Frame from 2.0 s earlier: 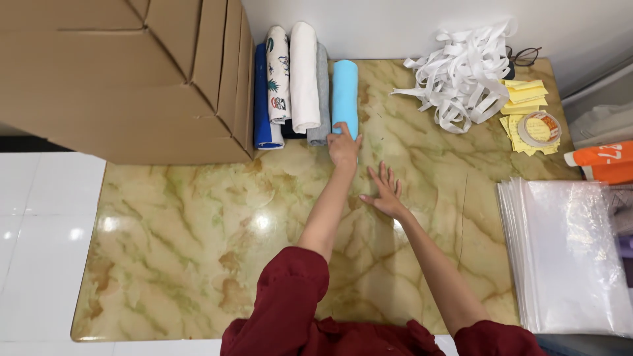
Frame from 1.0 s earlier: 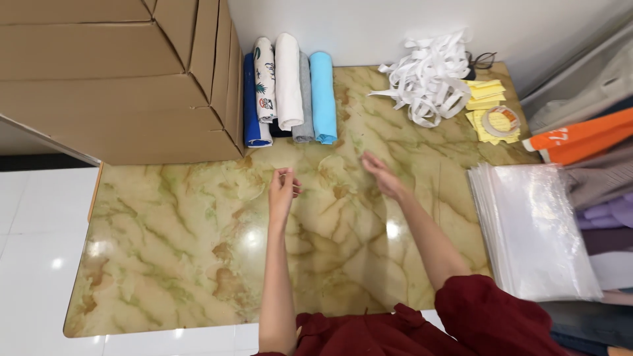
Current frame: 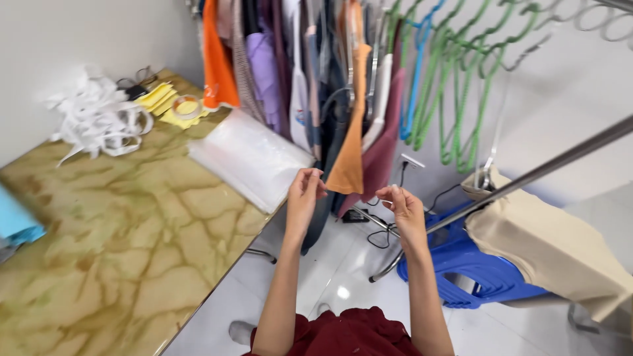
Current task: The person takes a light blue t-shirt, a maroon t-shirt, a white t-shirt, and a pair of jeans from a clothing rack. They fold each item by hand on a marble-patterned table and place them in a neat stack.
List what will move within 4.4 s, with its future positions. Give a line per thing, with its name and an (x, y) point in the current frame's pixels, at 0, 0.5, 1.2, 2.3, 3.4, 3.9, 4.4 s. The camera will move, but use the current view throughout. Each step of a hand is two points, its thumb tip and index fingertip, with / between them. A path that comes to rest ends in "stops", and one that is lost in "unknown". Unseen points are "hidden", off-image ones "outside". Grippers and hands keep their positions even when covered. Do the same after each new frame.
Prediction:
maroon t-shirt: (382, 153) (389, 132) (399, 167) (377, 222) (369, 223) (315, 264) (240, 309)
left hand: (315, 172)/(322, 174) (369, 156)/(375, 160) (434, 127)/(423, 97) (382, 168)/(377, 177) (349, 198)/(343, 209) (288, 226)/(285, 213) (205, 307)/(200, 304)
right hand: (394, 185)/(379, 192) (379, 142)/(403, 124) (421, 163)/(419, 170) (418, 180)/(410, 175) (366, 192)/(371, 190) (317, 212)/(314, 219) (215, 304)/(212, 306)

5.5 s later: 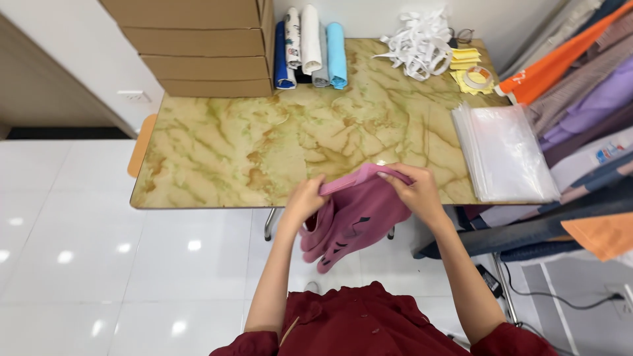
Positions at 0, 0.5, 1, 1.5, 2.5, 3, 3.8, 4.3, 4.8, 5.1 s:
maroon t-shirt: (358, 213) (394, 210) (473, 232) (487, 237) (428, 223) (447, 207) (459, 224) (438, 199) (438, 205) (441, 207)
left hand: (329, 197)/(326, 186) (309, 185)/(311, 191) (386, 207)/(386, 198) (402, 161)/(396, 162) (395, 157)/(389, 163) (463, 189)/(460, 201) (465, 193)/(463, 185) (497, 176)/(493, 168) (490, 184)/(488, 177) (495, 176)/(486, 171)
right hand: (378, 174)/(375, 170) (456, 181)/(456, 177) (559, 197)/(552, 200) (570, 240)/(563, 250) (511, 193)/(498, 195) (477, 182)/(460, 180) (476, 202)/(470, 176) (472, 215)/(474, 205) (455, 200)/(469, 206) (458, 207)/(471, 208)

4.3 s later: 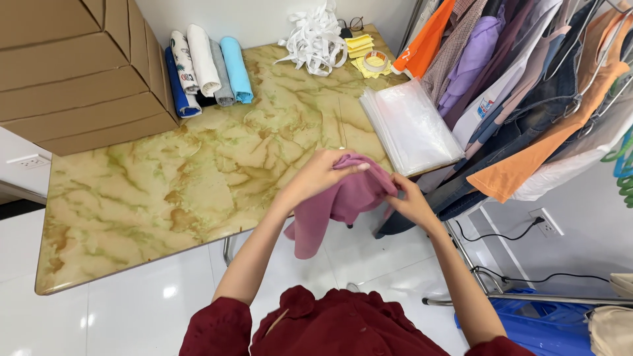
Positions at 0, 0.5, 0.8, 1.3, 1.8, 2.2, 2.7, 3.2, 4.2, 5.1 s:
maroon t-shirt: (341, 198) (339, 205) (346, 204) (358, 192) (358, 196) (318, 172) (295, 157) (294, 160) (286, 162) (284, 164)
left hand: (368, 170)/(367, 161) (368, 177)/(367, 170) (371, 168)/(365, 164) (320, 172)/(327, 164) (292, 184)/(292, 170) (268, 141)/(268, 138) (257, 107)/(254, 112) (283, 127)/(278, 118) (241, 132)/(235, 130) (250, 148)/(253, 145)
right hand: (383, 199)/(382, 190) (359, 193)/(373, 195) (369, 196)/(379, 194) (427, 176)/(420, 168) (398, 174)/(391, 174) (363, 139)/(363, 140) (329, 103)/(331, 102) (342, 135)/(355, 137) (304, 120)/(310, 111) (316, 133)/(311, 132)

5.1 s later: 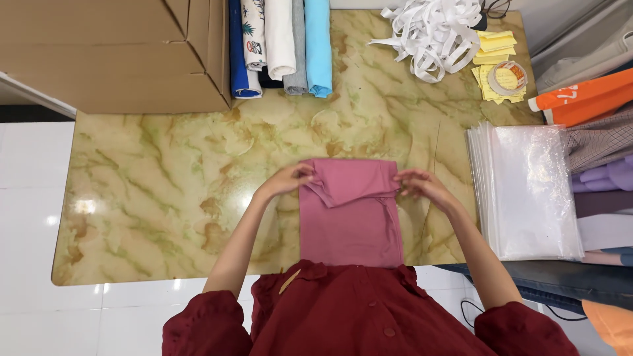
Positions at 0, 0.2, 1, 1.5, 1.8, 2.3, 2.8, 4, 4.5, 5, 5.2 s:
left hand: (314, 180)/(317, 170) (329, 166)/(322, 145) (325, 164)/(334, 144) (330, 169)/(336, 153) (322, 166)/(328, 149) (328, 182)/(328, 169) (324, 180)/(325, 158) (322, 180)/(320, 166) (344, 168)/(334, 156) (336, 183)/(344, 156) (334, 178)/(342, 156)
right hand: (403, 182)/(395, 175) (382, 174)/(382, 151) (377, 160)/(370, 140) (369, 174)/(363, 154) (369, 173)/(363, 154) (375, 174)/(372, 159) (364, 175)/(372, 163) (386, 171)/(378, 161) (386, 170)/(374, 157) (371, 180)/(363, 158) (368, 181)/(363, 160)

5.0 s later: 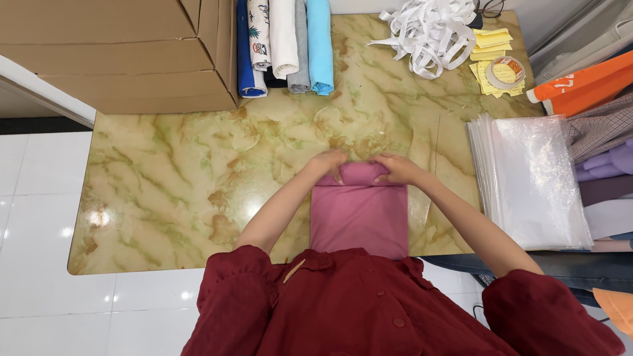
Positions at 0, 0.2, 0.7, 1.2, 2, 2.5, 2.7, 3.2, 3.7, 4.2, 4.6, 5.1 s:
maroon t-shirt: (359, 203) (358, 204) (358, 203) (361, 205) (364, 212) (362, 223) (364, 223) (368, 219) (365, 190) (366, 172) (372, 160) (377, 144)
left hand: (340, 186)/(348, 160) (338, 182)/(346, 160) (345, 180)/(340, 164) (351, 193)/(348, 163) (342, 196)/(344, 183) (351, 208)/(340, 187) (342, 209)/(344, 188) (351, 215)/(347, 189) (345, 180)/(353, 170) (345, 174)/(358, 151) (363, 171)/(362, 146) (360, 161)/(357, 140)
right hand: (374, 182)/(366, 160) (372, 184)/(366, 163) (368, 185)/(362, 164) (364, 184)/(356, 167) (377, 200)/(369, 179) (374, 198)/(366, 186) (369, 216)/(364, 188) (375, 206)/(370, 189) (381, 196)/(378, 171) (379, 183)/(379, 155) (388, 168)/(385, 146) (397, 152)/(388, 128)

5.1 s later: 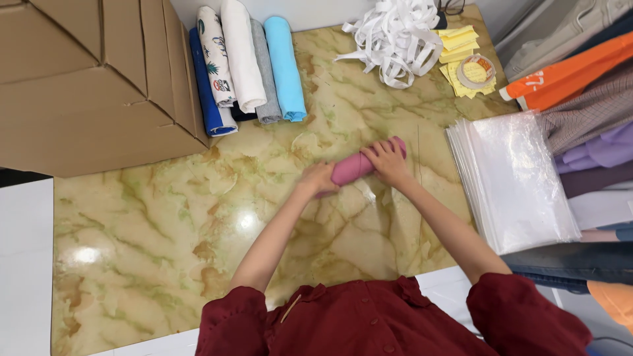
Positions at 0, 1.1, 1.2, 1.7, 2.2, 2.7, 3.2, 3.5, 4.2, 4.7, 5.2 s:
maroon t-shirt: (354, 167) (280, 57) (280, 58) (272, 69) (272, 69) (272, 69) hidden hidden hidden hidden hidden
left hand: (340, 189)/(334, 166) (291, 75)/(277, 85) (292, 76)/(274, 90) (297, 119)/(288, 117) (372, 159)/(370, 156) outside outside outside outside outside outside
right hand: (376, 173)/(363, 150) (357, 158)/(376, 121) (358, 158)/(377, 122) (417, 132)/(410, 123) (553, 215)/(549, 203) outside outside outside outside outside outside

